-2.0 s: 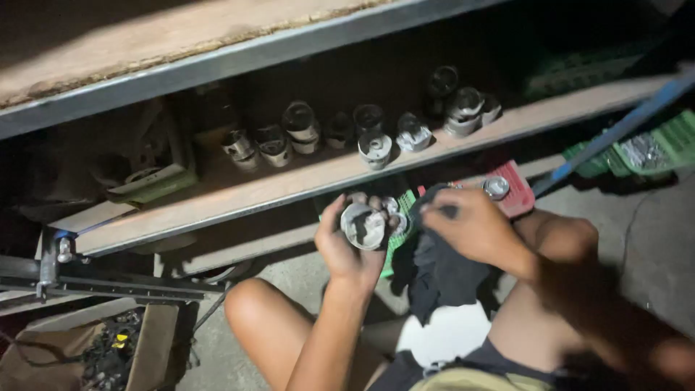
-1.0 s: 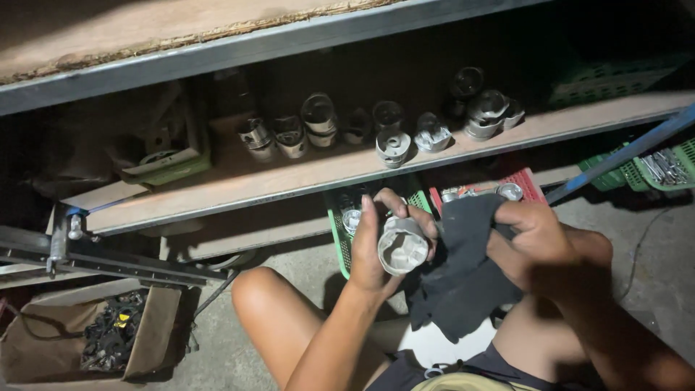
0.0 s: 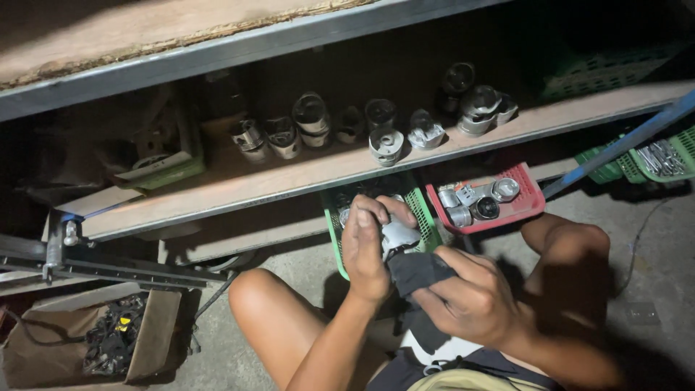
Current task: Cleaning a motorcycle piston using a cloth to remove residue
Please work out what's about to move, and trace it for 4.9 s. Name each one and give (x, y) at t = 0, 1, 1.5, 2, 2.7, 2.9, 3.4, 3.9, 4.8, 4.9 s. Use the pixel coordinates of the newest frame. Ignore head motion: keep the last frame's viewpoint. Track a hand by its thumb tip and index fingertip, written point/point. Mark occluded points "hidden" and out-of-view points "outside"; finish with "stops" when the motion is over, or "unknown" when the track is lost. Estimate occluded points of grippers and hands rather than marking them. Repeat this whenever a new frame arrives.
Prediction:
silver aluminum piston: (397, 237) (402, 227) (415, 221) (410, 194) (434, 203) (430, 206) (414, 212) (423, 211) (397, 213) (400, 210)
dark gray cloth: (424, 291) (430, 297) (433, 269) (418, 291) (448, 293) (447, 284) (453, 266) (447, 286) (417, 313) (424, 304)
left hand: (364, 213)/(383, 222) (363, 207)/(399, 207) (403, 197)/(413, 209) (392, 184)/(411, 191) (434, 218)/(433, 178) (432, 224)/(430, 183) (405, 209)/(417, 201) (423, 224)/(419, 186) (390, 205)/(402, 190) (388, 197)/(400, 200)
right hand: (419, 289)/(432, 295) (417, 278)/(422, 281) (433, 256)/(428, 249) (417, 246)/(400, 223) (461, 229)/(453, 224) (448, 253)/(445, 246) (442, 261)/(424, 247) (439, 244)/(424, 222) (408, 268)/(403, 261) (421, 250)/(414, 237)

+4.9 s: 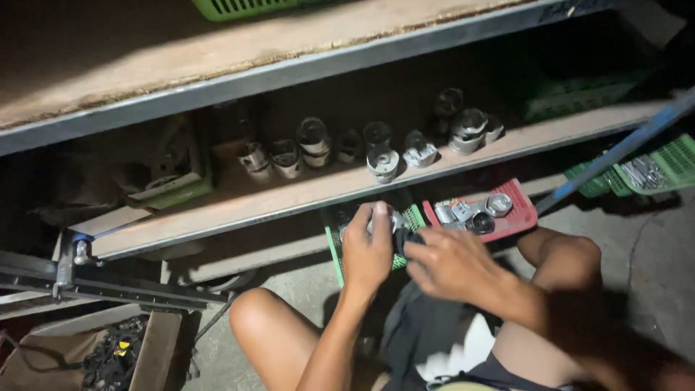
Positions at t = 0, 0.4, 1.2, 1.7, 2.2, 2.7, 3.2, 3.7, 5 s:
silver aluminum piston: (392, 223) (380, 222) (384, 243) (400, 248) (399, 243) (407, 256) (407, 253) (411, 254) (429, 254)
dark gray cloth: (418, 315) (442, 305) (450, 286) (432, 291) (433, 289) (437, 263) (445, 337) (452, 318) (455, 318)
left hand: (380, 211)/(392, 214) (348, 209)/(394, 195) (355, 221)/(392, 222) (387, 215)/(402, 243) (397, 228)/(401, 236) (398, 227)/(404, 257) (403, 248)/(409, 237) (407, 259)/(409, 231) (432, 287)/(434, 225)
right hand: (413, 263)/(407, 250) (433, 259)/(425, 247) (439, 278)/(438, 271) (422, 266)/(420, 259) (421, 283)/(427, 264) (441, 274)/(432, 261) (431, 315)/(450, 311) (450, 303)/(424, 297) (449, 275)/(432, 263)

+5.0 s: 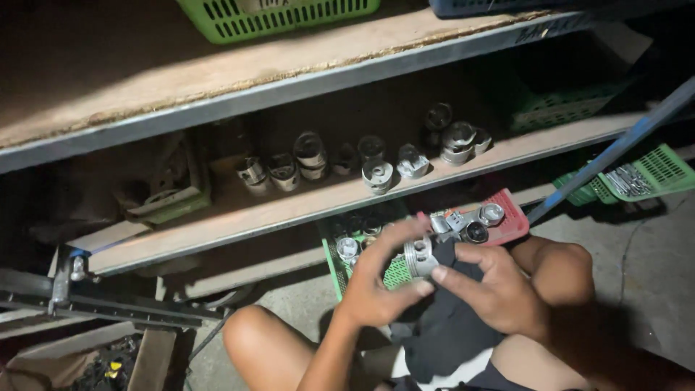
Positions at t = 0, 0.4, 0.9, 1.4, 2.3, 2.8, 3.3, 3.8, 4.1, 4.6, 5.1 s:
silver aluminum piston: (421, 257) (398, 256) (399, 253) (389, 258) (398, 254) (398, 255) (383, 257) (383, 250) (392, 246) (390, 253) (390, 246)
dark gray cloth: (447, 320) (432, 294) (438, 331) (418, 327) (417, 305) (413, 276) (422, 340) (412, 289) (435, 334) (449, 328) (462, 306)
left hand: (424, 290)/(425, 229) (378, 227)/(413, 244) (378, 238)/(410, 238) (367, 244)/(399, 248) (376, 234)/(385, 262) (381, 247)/(383, 241) (360, 244)/(392, 248) (362, 231)/(390, 242) (368, 234)/(394, 232) (363, 222)/(410, 237) (343, 221)/(402, 230)
right hand: (441, 278)/(425, 267) (423, 295)/(434, 301) (427, 323)/(410, 291) (414, 318)/(405, 292) (414, 297)/(407, 277) (423, 288)/(412, 274) (407, 324)/(403, 309) (403, 310)/(410, 300) (415, 291)/(409, 272) (435, 282)/(426, 279) (437, 283)/(431, 251)

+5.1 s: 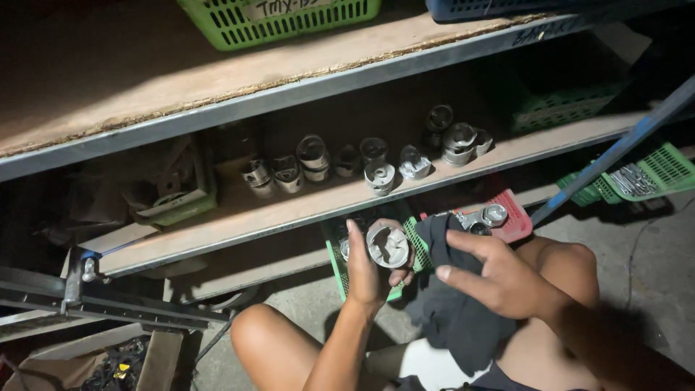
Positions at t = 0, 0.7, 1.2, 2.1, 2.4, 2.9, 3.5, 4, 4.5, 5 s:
silver aluminum piston: (389, 245) (398, 277) (402, 278) (415, 251) (403, 250) (388, 241) (381, 239) (384, 241) (378, 238) (383, 235)
dark gray cloth: (458, 302) (434, 283) (449, 297) (451, 302) (443, 300) (419, 286) (414, 289) (413, 285) (400, 266) (403, 263)
left hand: (343, 222)/(400, 230) (382, 233)/(415, 273) (385, 235)/(422, 268) (430, 270)/(411, 234) (423, 267)/(399, 229) (397, 252)/(376, 224) (355, 226)/(375, 211) (362, 233)/(384, 223) (359, 227)/(381, 216) (359, 222)/(384, 214)
right hand: (434, 280)/(428, 249) (437, 280)/(432, 278) (460, 304)/(463, 291) (463, 291)/(471, 295) (437, 267)/(431, 264) (424, 264)/(416, 249) (421, 261)/(419, 266) (407, 259)/(406, 253) (384, 264)/(388, 271) (396, 254)/(405, 248)

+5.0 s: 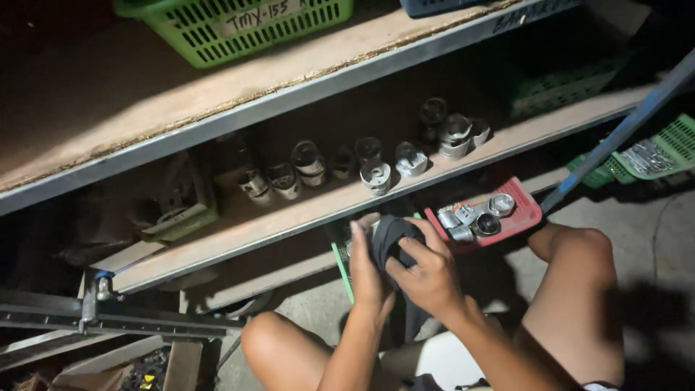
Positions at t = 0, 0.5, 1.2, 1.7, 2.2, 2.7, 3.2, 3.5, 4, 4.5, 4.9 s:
silver aluminum piston: (376, 236) (354, 230) (354, 236) (338, 236) (344, 239) (345, 235) (347, 240) (346, 237) (366, 231) (381, 238) (401, 268)
dark gray cloth: (396, 263) (404, 279) (397, 277) (394, 280) (387, 270) (392, 287) (407, 293) (408, 302) (391, 266) (416, 284) (426, 317)
left hand: (350, 225)/(376, 214) (351, 230)/(363, 206) (343, 231)/(365, 208) (335, 230)/(356, 204) (332, 227)/(360, 208) (342, 231)/(363, 207) (377, 251)/(351, 207) (329, 232)/(355, 208) (349, 233)/(377, 214) (371, 217)/(370, 217) (402, 272)/(389, 268)
right hand: (390, 255)/(398, 248) (403, 261)/(397, 250) (374, 248)/(384, 229) (375, 277)/(383, 263) (376, 261)/(381, 244) (382, 280)/(389, 265) (388, 282)/(390, 273) (405, 276)/(405, 271) (376, 279)/(380, 262) (393, 260)/(410, 257) (417, 277)/(426, 278)

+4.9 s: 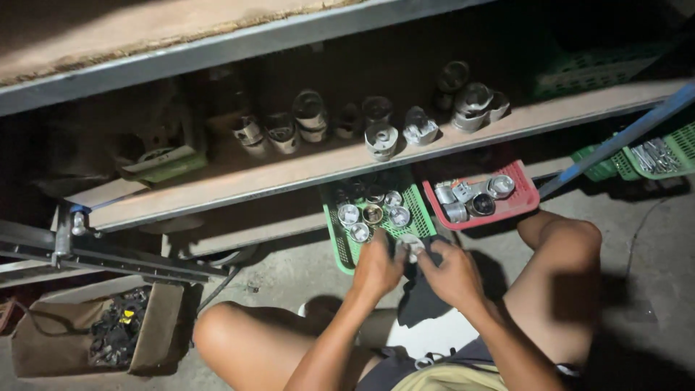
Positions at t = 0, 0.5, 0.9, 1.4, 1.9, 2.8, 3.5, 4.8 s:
silver aluminum piston: (409, 247) (376, 229) (382, 229) (385, 235) (385, 235) (385, 235) hidden hidden
dark gray cloth: (424, 295) (445, 304) (449, 304) (454, 304) (446, 304) (442, 299) (413, 287) (409, 271)
brown stained piston: (347, 122) (347, 122) (347, 122) (347, 122) (347, 122) (338, 153) (405, 215) (322, 228)
left hand: (405, 249)/(391, 242) (370, 232)/(363, 232) (373, 235)/(370, 236) (365, 206)/(360, 208) (353, 157)/(340, 134) (348, 190)/(337, 171) (410, 257)/(374, 184) (369, 271)/(375, 204)
right hand: (419, 255)/(428, 256) (463, 289)/(462, 268) (480, 287)/(452, 274) (498, 277)/(468, 263) (482, 282)/(455, 268) (465, 275)/(440, 252) (432, 244)/(403, 217) (405, 274)/(400, 256)

